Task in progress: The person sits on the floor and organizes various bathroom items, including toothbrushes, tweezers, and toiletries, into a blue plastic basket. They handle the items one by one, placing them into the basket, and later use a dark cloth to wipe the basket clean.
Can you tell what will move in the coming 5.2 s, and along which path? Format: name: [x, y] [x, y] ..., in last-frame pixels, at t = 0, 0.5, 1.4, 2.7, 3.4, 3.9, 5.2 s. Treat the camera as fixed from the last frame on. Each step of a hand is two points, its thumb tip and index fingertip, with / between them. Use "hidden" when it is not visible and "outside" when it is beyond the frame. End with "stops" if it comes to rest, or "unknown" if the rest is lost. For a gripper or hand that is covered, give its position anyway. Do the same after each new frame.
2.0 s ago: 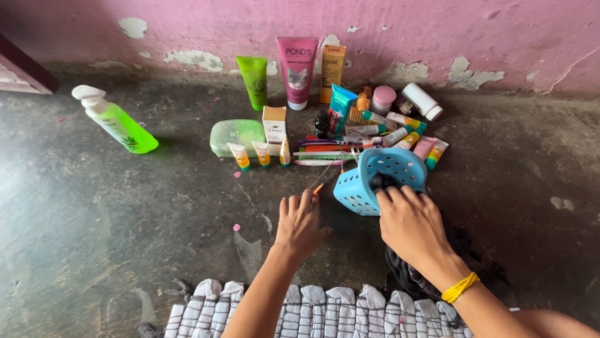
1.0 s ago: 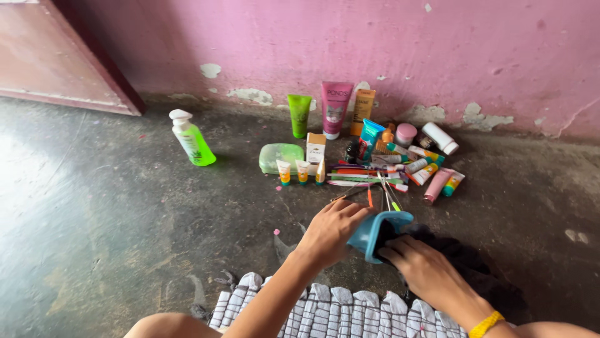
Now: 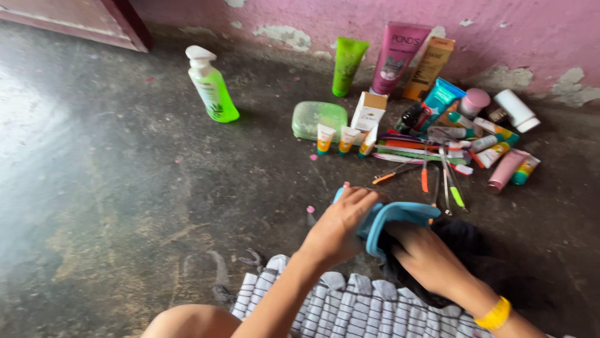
blue plastic basket: [382, 220] [386, 209] [385, 210] [360, 183] [380, 205] [387, 211] [392, 207]
dark cloth: [459, 263] [436, 261] [430, 258] [459, 257] [452, 243] [447, 254] [434, 257]
left hand: [369, 235]/[381, 197] [369, 231]/[374, 195] [359, 223]/[366, 177] [363, 218]/[349, 184] [373, 209]/[356, 198] [389, 215]/[367, 195] [385, 244]/[365, 195]
right hand: [393, 245]/[384, 231] [390, 232]/[374, 222] [371, 226]/[358, 215] [489, 248]/[466, 225] [483, 247]/[482, 218] [427, 242]/[425, 205] [431, 245]/[422, 208]

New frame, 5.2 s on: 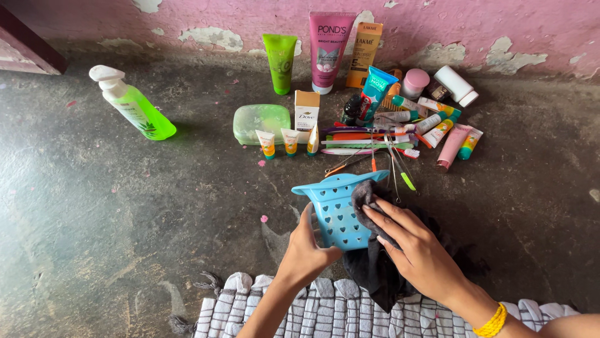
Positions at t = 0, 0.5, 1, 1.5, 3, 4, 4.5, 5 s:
blue plastic basket: [341, 208] [345, 206] [341, 205] [341, 202] [352, 201] [349, 198] [352, 196] [360, 195]
dark cloth: [386, 253] [389, 253] [388, 252] [387, 249] [399, 266] stops
left hand: [337, 248]/[316, 199] [338, 247]/[317, 199] [336, 244]/[315, 200] [352, 245]/[322, 202] [364, 245]/[333, 198] [357, 245]/[329, 191] [365, 244]/[325, 188] [366, 252]/[310, 179]
right hand: [381, 242]/[367, 207] [387, 236]/[375, 203] [386, 240]/[371, 206] [393, 240]/[370, 208] [381, 245]/[377, 222] [391, 239]/[381, 217] [392, 236]/[381, 217] [401, 229]/[377, 216]

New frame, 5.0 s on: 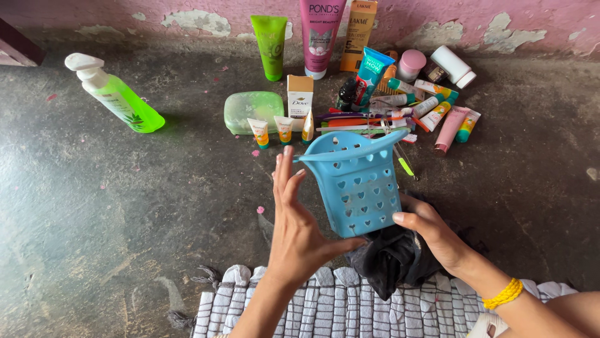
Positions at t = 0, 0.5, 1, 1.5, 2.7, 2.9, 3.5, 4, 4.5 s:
blue plastic basket: [355, 181] [325, 187] [342, 193] [339, 203] [337, 204] [339, 195] [345, 172] [398, 174] [392, 152]
dark cloth: [398, 252] [406, 231] [407, 235] [400, 242] [388, 251] [401, 229] [486, 207] [518, 205] [512, 208]
left hand: [362, 240]/[302, 167] [335, 229]/[284, 158] [340, 243]/[319, 173] [341, 247]/[313, 173] [337, 246]/[298, 176] [336, 241]/[294, 171] [345, 218]/[325, 143] [412, 223]/[364, 147] [402, 205]/[357, 127]
right hand: [398, 215]/[373, 202] [417, 190]/[417, 168] [360, 254]/[337, 231] [374, 224]/[369, 193] [389, 220]/[369, 191] [424, 194]/[414, 165] [557, 164]/[569, 130] outside [599, 167]/outside

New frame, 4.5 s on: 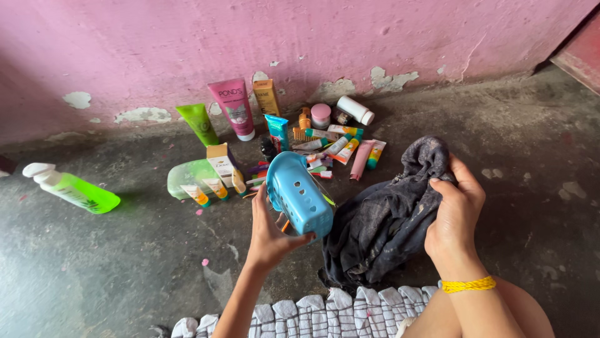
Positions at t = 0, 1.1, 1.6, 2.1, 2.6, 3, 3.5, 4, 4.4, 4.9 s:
blue plastic basket: [298, 194] [309, 210] [315, 209] [315, 208] [314, 207] [315, 202] [311, 204] [309, 210] [312, 204] [309, 203]
dark cloth: [384, 223] [371, 228] [371, 232] [372, 236] [367, 234] [367, 232] [364, 234] [361, 239] [368, 233] [367, 233]
left hand: [314, 238]/[268, 180] [325, 257]/[281, 192] [311, 244]/[301, 180] [310, 245]/[302, 184] [311, 240]/[304, 183] [309, 240]/[302, 184] [304, 243]/[304, 186] [307, 241]/[301, 184] [310, 240]/[301, 184] [317, 239]/[299, 183]
right hand: [432, 180]/[436, 148] [331, 233]/[319, 206] [338, 241]/[326, 226] [335, 241]/[320, 223] [331, 234]/[316, 210] [331, 237]/[319, 222] [329, 238]/[317, 221] [321, 223]/[314, 194] [330, 244]/[318, 219] [322, 229]/[312, 205]

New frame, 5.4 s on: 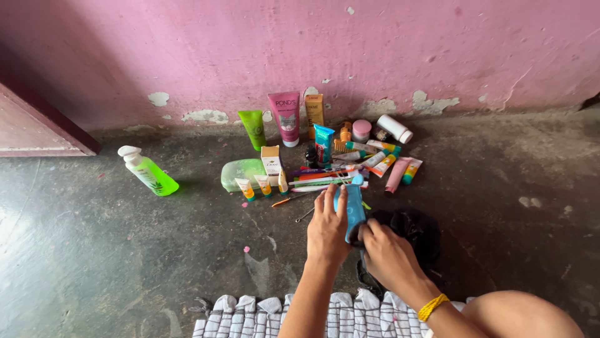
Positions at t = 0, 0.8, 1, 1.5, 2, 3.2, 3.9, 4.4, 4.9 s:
blue plastic basket: [352, 208] [338, 234] [344, 230] [348, 228] [349, 228] [330, 220] [341, 206] [349, 188] [353, 186]
dark cloth: [408, 242] [387, 256] [383, 257] [405, 249] [403, 246] [380, 256] [382, 252] [389, 266] [389, 266]
left hand: [346, 243]/[341, 186] [334, 278]/[310, 208] [343, 273]/[317, 203] [350, 271]/[320, 201] [347, 272]/[323, 200] [339, 262]/[288, 204] [348, 250]/[308, 181] [357, 237]/[304, 168] [366, 206]/[306, 188]
right hand: [369, 250]/[364, 239] [382, 233]/[380, 222] [385, 228]/[383, 216] [369, 244]/[353, 218] [374, 231]/[358, 205] [395, 229]/[376, 214] [368, 219]/[365, 195] [394, 198]/[388, 198] [383, 214]/[370, 202]

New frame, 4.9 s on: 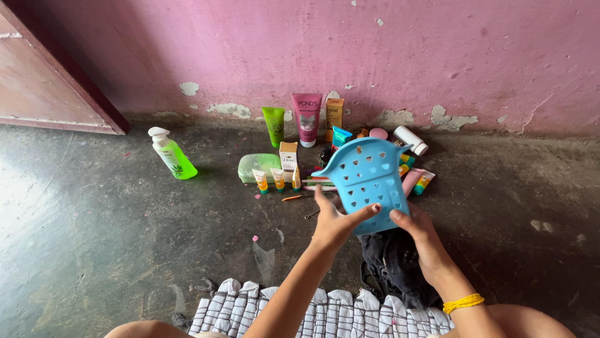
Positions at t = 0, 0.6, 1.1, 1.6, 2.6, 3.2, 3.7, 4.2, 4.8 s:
blue plastic basket: [367, 184] [371, 182] [347, 179] [357, 195] [330, 236] [327, 245] [338, 250] [335, 248] [333, 241]
dark cloth: [396, 268] [396, 268] [393, 238] [387, 260] [380, 248] [390, 246] [393, 249] [388, 251] [393, 251]
left hand: [378, 205]/[319, 183] [384, 205]/[363, 188] [356, 189]/[342, 190] [364, 212]/[355, 202] [309, 256]/[300, 212] [300, 241]/[307, 212] [318, 239]/[339, 214] [322, 238]/[334, 212] [321, 236]/[330, 209]
right hand: [394, 214]/[382, 202] [395, 211]/[385, 199] [415, 199]/[408, 173] [390, 211]/[395, 179] [381, 232]/[382, 212] [408, 220]/[415, 213] [354, 257]/[349, 241] [349, 261]/[335, 251] [330, 251]/[327, 242]

